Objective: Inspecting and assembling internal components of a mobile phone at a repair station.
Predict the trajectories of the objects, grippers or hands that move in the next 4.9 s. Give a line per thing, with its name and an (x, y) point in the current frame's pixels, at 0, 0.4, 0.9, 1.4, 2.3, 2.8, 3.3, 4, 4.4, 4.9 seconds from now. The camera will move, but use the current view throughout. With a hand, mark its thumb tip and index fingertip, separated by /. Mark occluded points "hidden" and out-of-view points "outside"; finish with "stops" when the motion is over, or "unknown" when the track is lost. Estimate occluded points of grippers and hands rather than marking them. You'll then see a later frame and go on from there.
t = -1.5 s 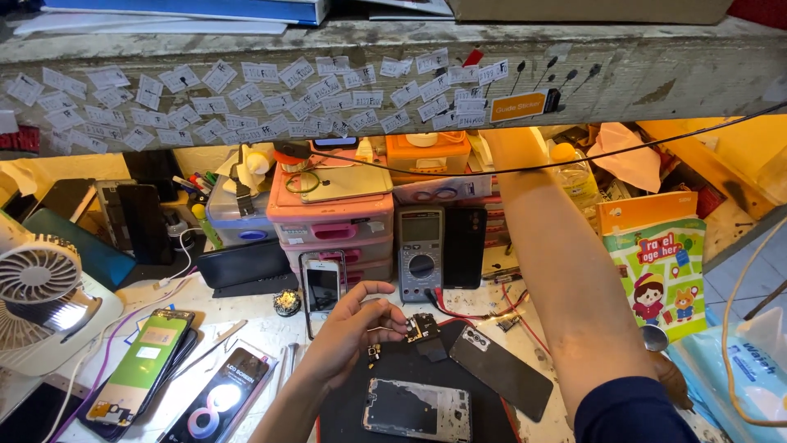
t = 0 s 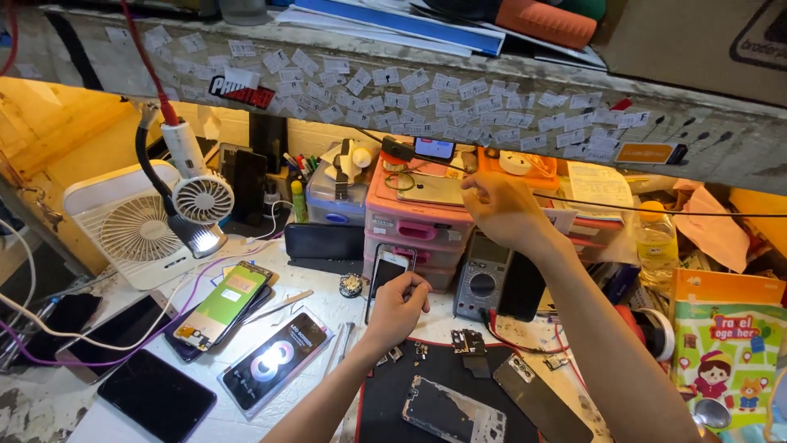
small white glue tube: hidden hidden hidden hidden (456, 324) (440, 314) (442, 324) (444, 321) (443, 314) (452, 321)
left hand: (423, 287)/(433, 293) (421, 285)/(432, 291) (417, 285)/(429, 292) (418, 284)/(430, 291) (446, 304)/(443, 340) (433, 293)/(433, 326) (445, 297)/(441, 344) (436, 301)/(445, 337) (442, 298)/(449, 317) (455, 316)/(462, 319)
right hand: (465, 195)/(462, 186) (447, 188)/(448, 181) (462, 177)/(467, 173) (465, 161)/(471, 161) (447, 298)/(431, 295) (459, 315)/(452, 348) (464, 323)/(465, 360) (454, 330)/(461, 319) (449, 337)/(464, 303) (481, 323)/(476, 314)

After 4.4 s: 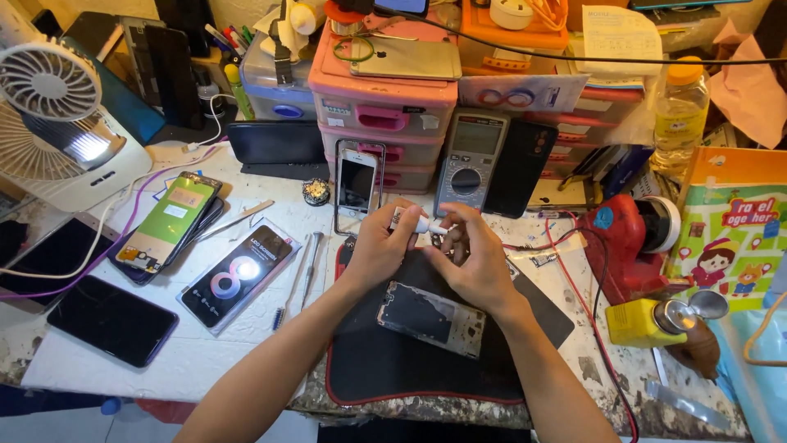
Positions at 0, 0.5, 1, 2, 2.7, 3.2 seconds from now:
small white glue tube: (417, 223) (428, 230) (425, 223) (412, 226) (393, 209) (392, 202)
small white glue tube cap: (438, 229) (449, 233) (478, 225) (446, 231) hidden hidden
left hand: (415, 205)/(424, 226) (430, 225)/(439, 226) (424, 216)/(434, 219) (413, 215)/(421, 230) (390, 196)/(397, 212) (388, 193)/(399, 203)
right hand: (424, 248)/(440, 209) (462, 230)/(456, 220) (477, 228)/(475, 220) (439, 231)/(439, 222) (532, 215)/(522, 226) (481, 228)/(495, 241)

